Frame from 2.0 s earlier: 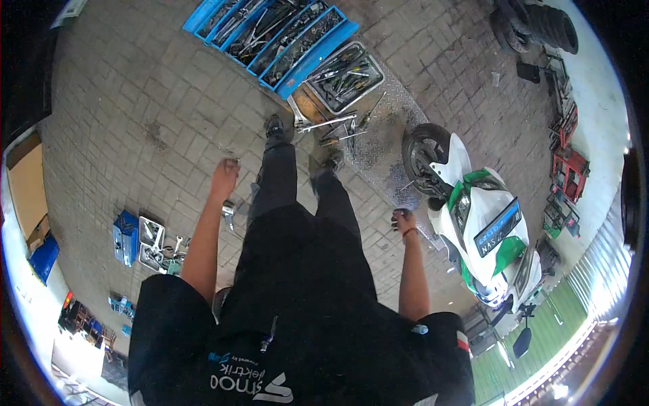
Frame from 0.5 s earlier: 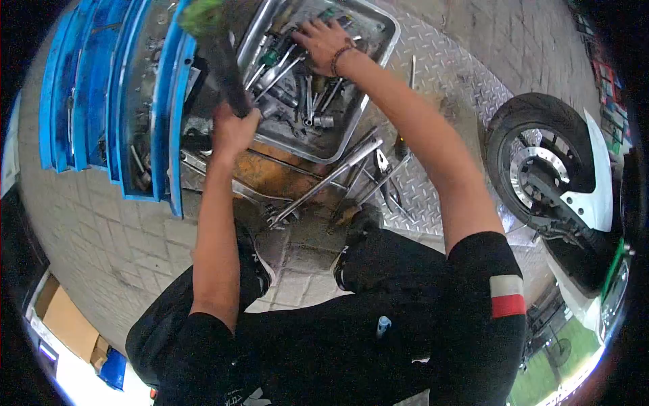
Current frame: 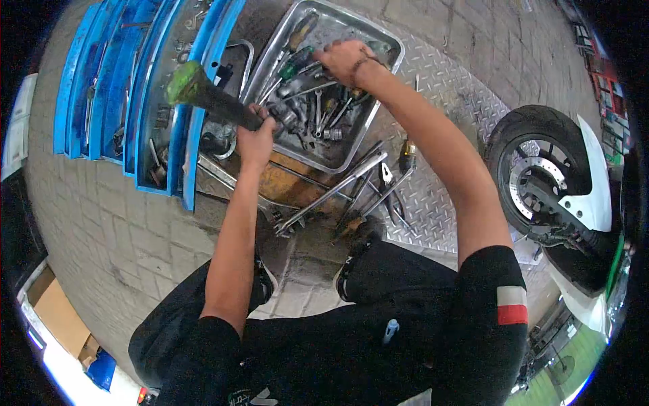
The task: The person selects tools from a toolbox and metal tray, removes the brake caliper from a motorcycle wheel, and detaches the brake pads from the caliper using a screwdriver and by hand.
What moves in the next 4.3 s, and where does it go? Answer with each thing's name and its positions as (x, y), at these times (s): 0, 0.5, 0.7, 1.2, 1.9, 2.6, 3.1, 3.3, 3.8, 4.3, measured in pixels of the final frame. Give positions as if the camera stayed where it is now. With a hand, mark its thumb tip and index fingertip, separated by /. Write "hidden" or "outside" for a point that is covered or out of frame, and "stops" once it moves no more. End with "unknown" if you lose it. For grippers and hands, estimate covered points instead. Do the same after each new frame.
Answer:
hammer with dark green handle: (223, 105) (265, 53) (277, 47) (284, 67) stops
chrome ratchet with dark grip: hidden (437, 82) (412, 158) (410, 187) (404, 204) (469, 160) (438, 157) (436, 160) (417, 155) hidden
yellow and black screwdriver: hidden (340, 73) (340, 73) (340, 73) (340, 73) (340, 73) (363, 117) (358, 102) hidden hidden
left hand: (272, 119)/(263, 116) (285, 83)/(265, 72) (287, 79)/(266, 60) (359, 126)/(357, 128) (320, 92)/(315, 89) (313, 93)/(305, 79) (328, 115)/(317, 104) (334, 106)/(315, 102) (315, 95)/(309, 68) (292, 237)/(274, 231)
right hand: (338, 75)/(328, 59) (450, 121)/(444, 100) (408, 157)/(409, 143) (399, 189)/(394, 173) (391, 211)/(397, 190) (470, 157)/(466, 161) (434, 163)/(433, 156) (433, 169)/(434, 157) (422, 164)/(422, 147) (329, 131)/(317, 114)

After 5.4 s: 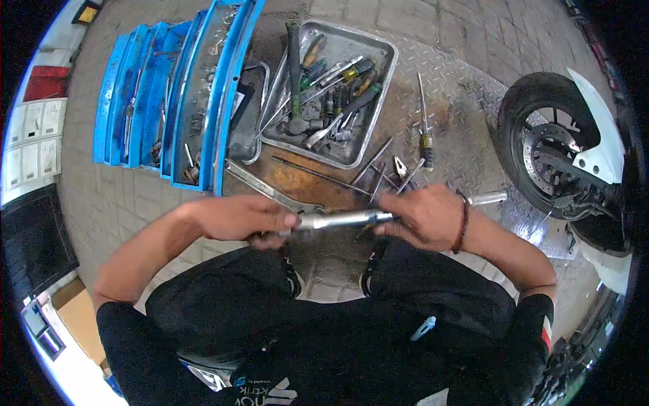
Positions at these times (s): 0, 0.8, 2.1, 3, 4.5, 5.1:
long chrome breaker bar: (380, 216) (439, 197) hidden (145, 79) (163, 64) (171, 67)
left hand: (294, 209)/(285, 233) (220, 218)/(219, 216) (173, 91)/(173, 93) (138, 79)/(135, 80) (156, 68)/(157, 64) (175, 75)/(172, 76)
right hand: (384, 228)/(389, 204) (435, 209)/(448, 200) (248, 79)/(256, 78) (268, 95)/(271, 96) (294, 141)/(292, 131) (296, 163)/(297, 152)

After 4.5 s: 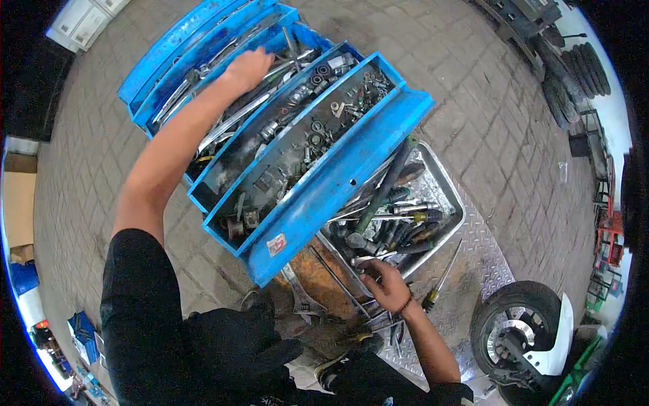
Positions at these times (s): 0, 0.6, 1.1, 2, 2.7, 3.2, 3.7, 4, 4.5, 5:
hammer with dark green handle: (381, 193) (381, 193) (381, 193) (381, 193) (381, 193) (381, 193) (399, 207) (384, 222) (427, 260) (515, 238)
chrome ratchet with dark grip: (393, 253) (393, 253) (393, 253) (387, 262) (359, 297) (233, 111) stops
long chrome breaker bar: (276, 69) (274, 74) hidden hidden (255, 87) stops
large adjustable wrench: (300, 292) (300, 292) (300, 292) (300, 292) (300, 292) (300, 292) (300, 292) (296, 285) (294, 319) (263, 237)
left hand: (263, 64)/(266, 59) (272, 86)/(265, 82) (267, 80)/(265, 77) (344, 299)/(349, 281) (338, 305)/(331, 284) (208, 111)/(196, 101) (256, 204)/(254, 193) (298, 307)/(306, 295) (303, 324)/(301, 320) (230, 274)/(219, 245)
right hand: (364, 278)/(364, 262) (350, 290)/(353, 277) (346, 292)/(348, 277) (400, 258)/(400, 248) (377, 296)/(378, 279) (382, 243)/(394, 235) (376, 228)/(385, 227) (378, 283)/(391, 261) (409, 321)/(413, 300) (480, 309)/(486, 291)

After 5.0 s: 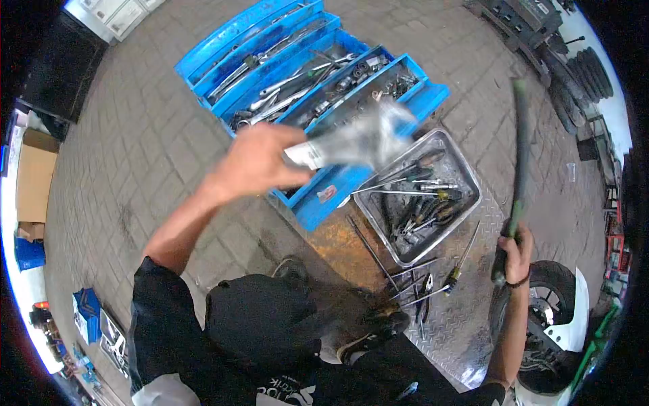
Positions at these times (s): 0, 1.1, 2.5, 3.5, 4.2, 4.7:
hammer with dark green handle: (520, 173) (303, 96) hidden hidden hidden hidden
large adjustable wrench: (340, 147) (337, 99) hidden hidden hidden hidden
small chrome socket: hidden (225, 109) (520, 246) (419, 399) hidden hidden
pneumatic impact wrench with green hose: hidden hidden hidden (200, 365) (214, 380) outside
left hand: (309, 175)/(301, 154) (226, 91)/(224, 80) (535, 256)/(533, 247) outside/(424, 394) outside outside
right hand: (504, 241)/(506, 229) (420, 124)/(417, 105) outside (207, 367)/(198, 366) (214, 374)/(207, 382) outside

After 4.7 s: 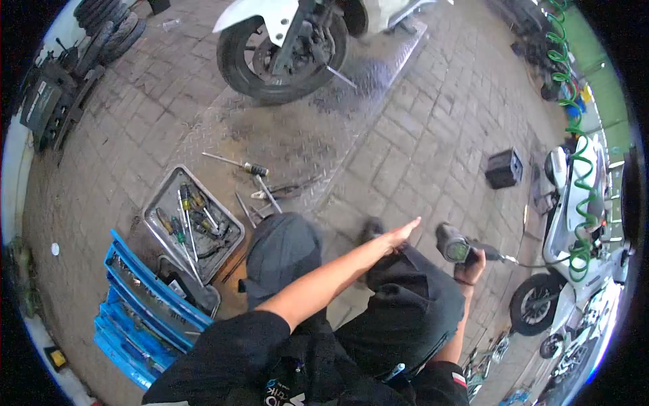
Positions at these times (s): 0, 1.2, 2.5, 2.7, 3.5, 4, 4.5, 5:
small chrome socket: hidden (291, 116) (299, 82) (297, 88) (295, 56) (298, 52) (302, 49) (306, 45)
pneumatic impact wrench with green hose: (456, 247) (346, 125) (332, 107) (326, 111) (306, 85) (305, 83) (296, 79) (313, 79)
left hand: (422, 224)/(411, 239) (290, 105)/(291, 101) (303, 68)/(312, 75) (298, 75)/(309, 82) (295, 51)/(309, 54) (297, 49)/(306, 55) (293, 46)/(306, 53) (305, 39)/(318, 43)
right hand: (479, 251)/(472, 245) (354, 152)/(343, 132) (348, 122)/(342, 91) (339, 136)/(335, 94) (314, 99)/(318, 79) (301, 98)/(309, 85) (296, 96)/(306, 82) (313, 100)/(323, 78)

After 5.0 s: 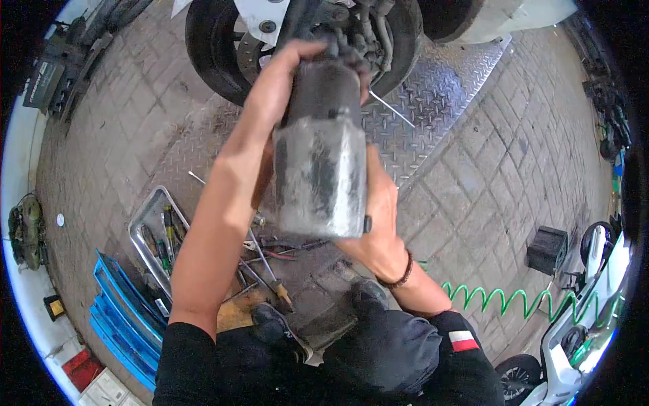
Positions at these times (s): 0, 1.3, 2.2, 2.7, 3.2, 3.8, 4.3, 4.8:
small chrome socket: (332, 48) hidden (339, 208) (324, 198) (322, 194) (322, 194) (322, 194) hidden
pneumatic impact wrench with green hose: (322, 157) (333, 101) (363, 265) (376, 282) (379, 273) (380, 271) (374, 267) (387, 274)
left hand: (317, 43)/(352, 56) (346, 14)/(379, 40) (333, 213)/(348, 219) (312, 206)/(294, 200) (194, 272)/(187, 274) (175, 245)/(172, 248) (170, 248)/(162, 246) (271, 188)/(289, 189)
right hand: (316, 201)/(348, 151) (319, 144)/(348, 119) (373, 279)/(373, 256) (385, 295)/(384, 276) (382, 287)/(383, 269) (394, 289)/(393, 271) (389, 285)/(392, 263) (389, 300)/(396, 267)

